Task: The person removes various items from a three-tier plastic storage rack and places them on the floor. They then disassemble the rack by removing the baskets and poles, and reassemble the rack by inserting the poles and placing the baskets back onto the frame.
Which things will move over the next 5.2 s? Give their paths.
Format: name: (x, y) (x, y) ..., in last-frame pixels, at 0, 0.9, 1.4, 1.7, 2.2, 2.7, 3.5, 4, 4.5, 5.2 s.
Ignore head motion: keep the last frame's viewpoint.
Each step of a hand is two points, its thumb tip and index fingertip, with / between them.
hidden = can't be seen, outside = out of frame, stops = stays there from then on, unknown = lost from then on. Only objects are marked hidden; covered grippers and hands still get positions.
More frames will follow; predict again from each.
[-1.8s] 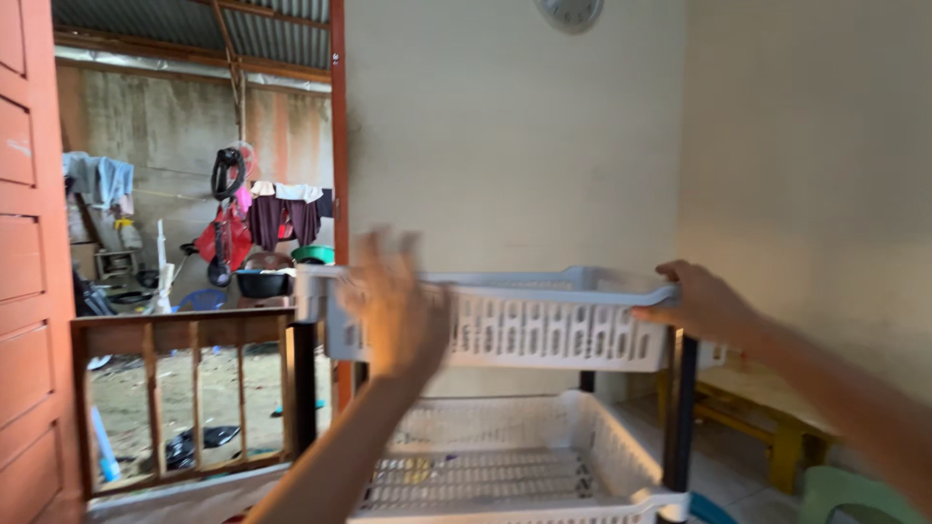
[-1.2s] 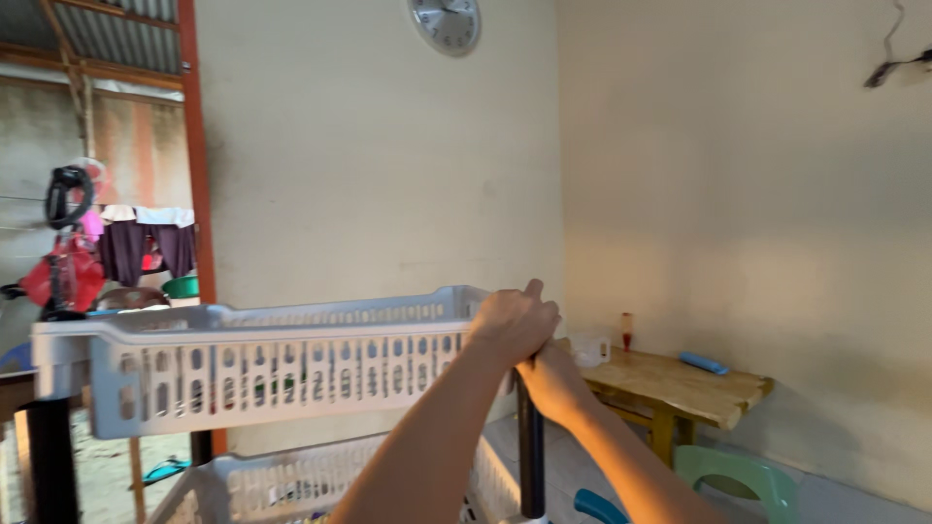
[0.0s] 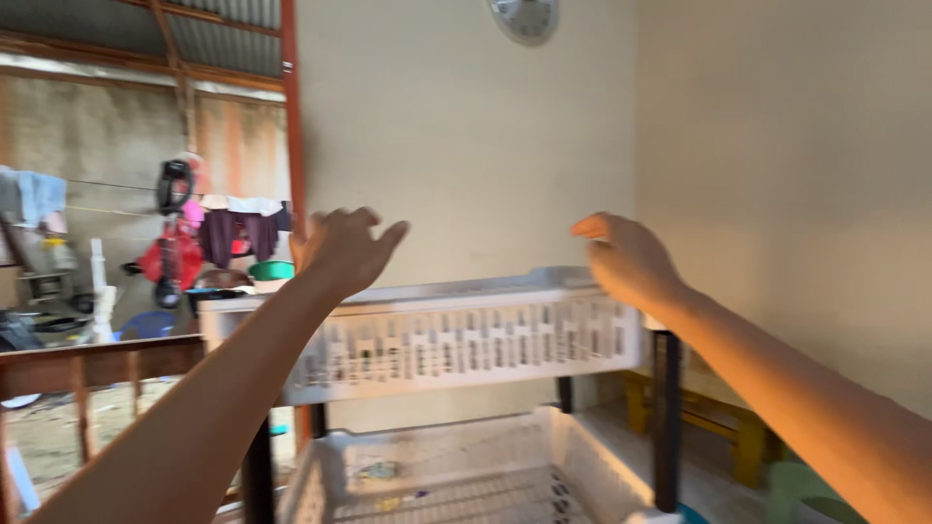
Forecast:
white plastic basket: (444, 335) (449, 297) (405, 274) (402, 291) (410, 260) (434, 271) (501, 222) (750, 101) outside outside
white tiered storage rack: (451, 477) (451, 477) (455, 418) (453, 413) (426, 411) (417, 433) outside stops
black rack pole: (317, 419) (300, 376) (291, 355) (288, 363) (283, 338) (299, 327) (319, 245) (539, 136) (662, 466) outside
left hand: (407, 232)/(372, 223) (245, 220)/(255, 238) (332, 395)/(303, 382) (320, 402)/(302, 402) (327, 383)/(302, 381) (338, 383)/(314, 374) (372, 228)/(352, 225) (577, 111)/(551, 112) (712, 373)/(685, 383) outside
right hand: (572, 252)/(570, 242) (243, 296)/(265, 281) (314, 263)/(341, 237) (315, 272)/(349, 257) (491, 212)/(491, 196) (369, 246)/(378, 207) (411, 216)/(430, 172) (665, 93)/(691, 15) (804, 371)/(793, 319) outside/(768, 480)

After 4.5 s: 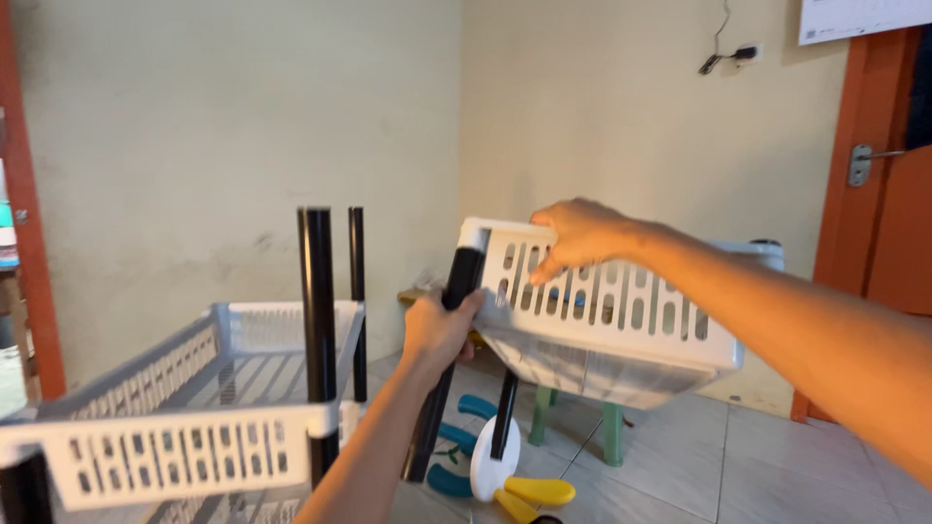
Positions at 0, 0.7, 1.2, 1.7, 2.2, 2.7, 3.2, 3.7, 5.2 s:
white plastic basket: (612, 310) (610, 376) (603, 386) (621, 394) (582, 419) (406, 472) outside outside outside
black rack pole: (441, 364) (454, 454) (448, 472) outside outside outside hidden hidden hidden
left hand: (482, 292)/(467, 305) (480, 409)/(459, 434) (471, 433)/(443, 442) (457, 501)/(446, 493) outside/(332, 523) (121, 517)/outside outside unknown
right hand: (537, 282)/(536, 249) (506, 417)/(513, 361) (460, 408)/(497, 363) (498, 381)/(539, 357) (447, 437)/(485, 396) outside/(211, 510) outside unknown

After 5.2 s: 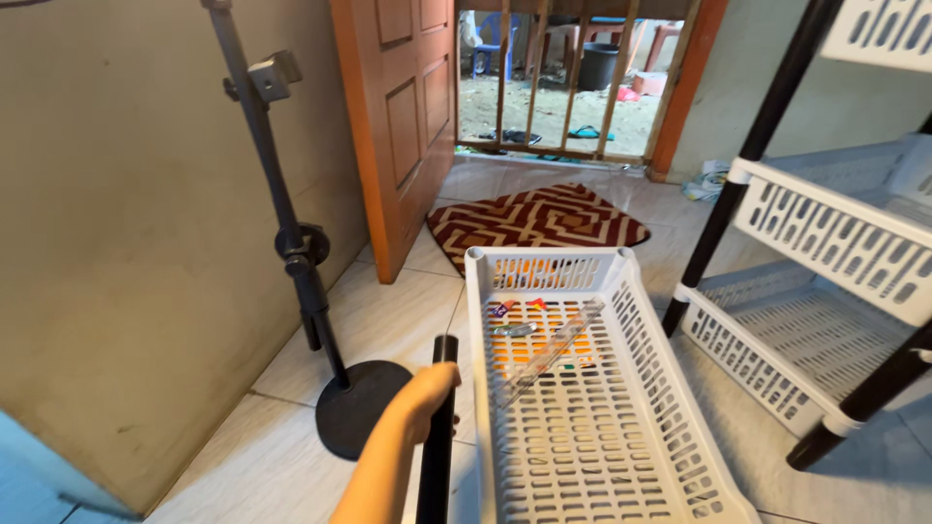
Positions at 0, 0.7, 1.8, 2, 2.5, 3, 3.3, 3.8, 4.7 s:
black rack pole: (438, 434) (571, 420) (577, 397) (577, 397) (577, 397) (577, 397) (577, 397) (577, 397) hidden
black rack pole: hidden (607, 417) (587, 398) (587, 398) (587, 398) (587, 398) (587, 398) hidden hidden
clear plastic ruler: (550, 354) (550, 354) (550, 354) (562, 305) (552, 326) (551, 325) (558, 283) (876, 332) hidden
small colorful wrappers: (510, 320) (510, 320) (510, 320) (504, 308) (478, 260) (385, 319) (385, 319) (385, 319) hidden
left hand: (461, 378)/(455, 385) (572, 372)/(567, 370) (544, 360)/(533, 359) (539, 357)/(533, 354) (539, 354)/(537, 353) (522, 356)/(523, 343) (550, 334)/(548, 326) (850, 344)/(819, 360) unknown
right hand: (480, 505)/(481, 471) (596, 442)/(600, 448) (523, 307)/(524, 301) (518, 303)/(495, 284) (472, 265)/(474, 270) (537, 275)/(536, 281) (575, 319)/(575, 335) (878, 365)/(859, 365) unknown

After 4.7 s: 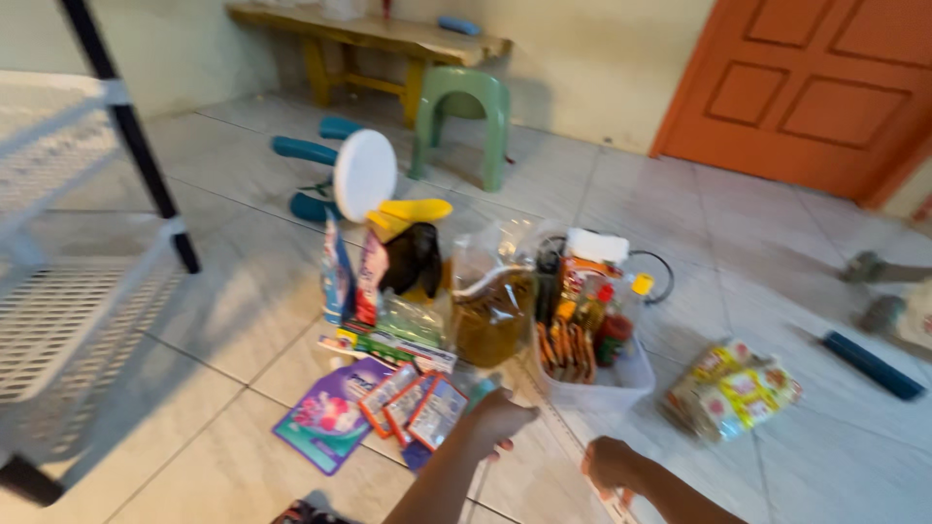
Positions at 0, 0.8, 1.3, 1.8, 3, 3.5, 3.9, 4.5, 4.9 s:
white tiered storage rack: (73, 247) (73, 247) outside outside outside stops
left hand: (537, 412)/(507, 394) (65, 240)/(80, 228) unknown
right hand: (601, 493)/(586, 476) (107, 223)/(113, 221) outside unknown

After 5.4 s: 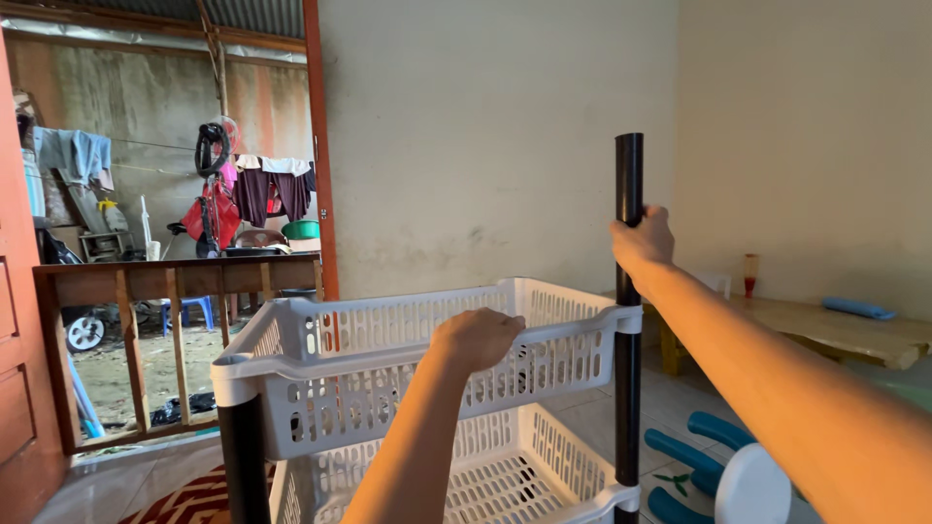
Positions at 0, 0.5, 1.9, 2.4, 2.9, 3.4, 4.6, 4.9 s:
white tiered storage rack: (437, 415) (437, 415) (437, 415) (437, 415) (437, 415) (437, 415) (473, 471) (469, 471)
black rack pole: (628, 218) (641, 220) outside hidden hidden hidden hidden hidden
left hand: (521, 324)/(511, 335) (521, 351)/(524, 341) outside (321, 495)/(290, 471) (296, 507)/(282, 491) (279, 453)/(250, 429) (267, 381)/(231, 387) (241, 383)/(159, 374)
right hand: (611, 224)/(640, 212) (615, 218)/(628, 232) outside (216, 373)/(262, 336) (200, 352)/(253, 349) (197, 362)/(273, 361) (214, 322)/(292, 330) (393, 339)/(416, 315)

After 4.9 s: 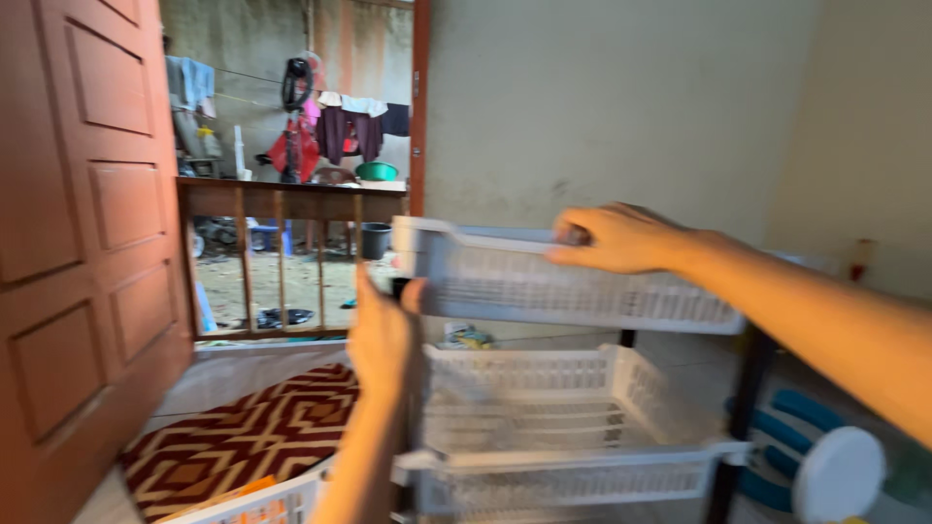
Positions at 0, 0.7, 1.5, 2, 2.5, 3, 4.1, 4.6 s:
white tiered storage rack: (582, 393) (531, 380) (537, 385) (522, 383) (517, 390) (524, 391) (569, 369) (559, 381)
left hand: (421, 282)/(355, 267) (635, 350)/(576, 316) (567, 333)/(537, 318) (493, 326)/(448, 301) (584, 304)/(551, 317) (624, 329)/(587, 292) (529, 303)/(490, 288) (516, 307)/(488, 293)
right hand: (554, 258)/(566, 242) (538, 281)/(580, 278) (522, 215)/(528, 223) (601, 239)/(600, 243) (526, 252)/(539, 265) (570, 258)/(595, 283) (470, 259)/(512, 259) (461, 268)/(498, 273)

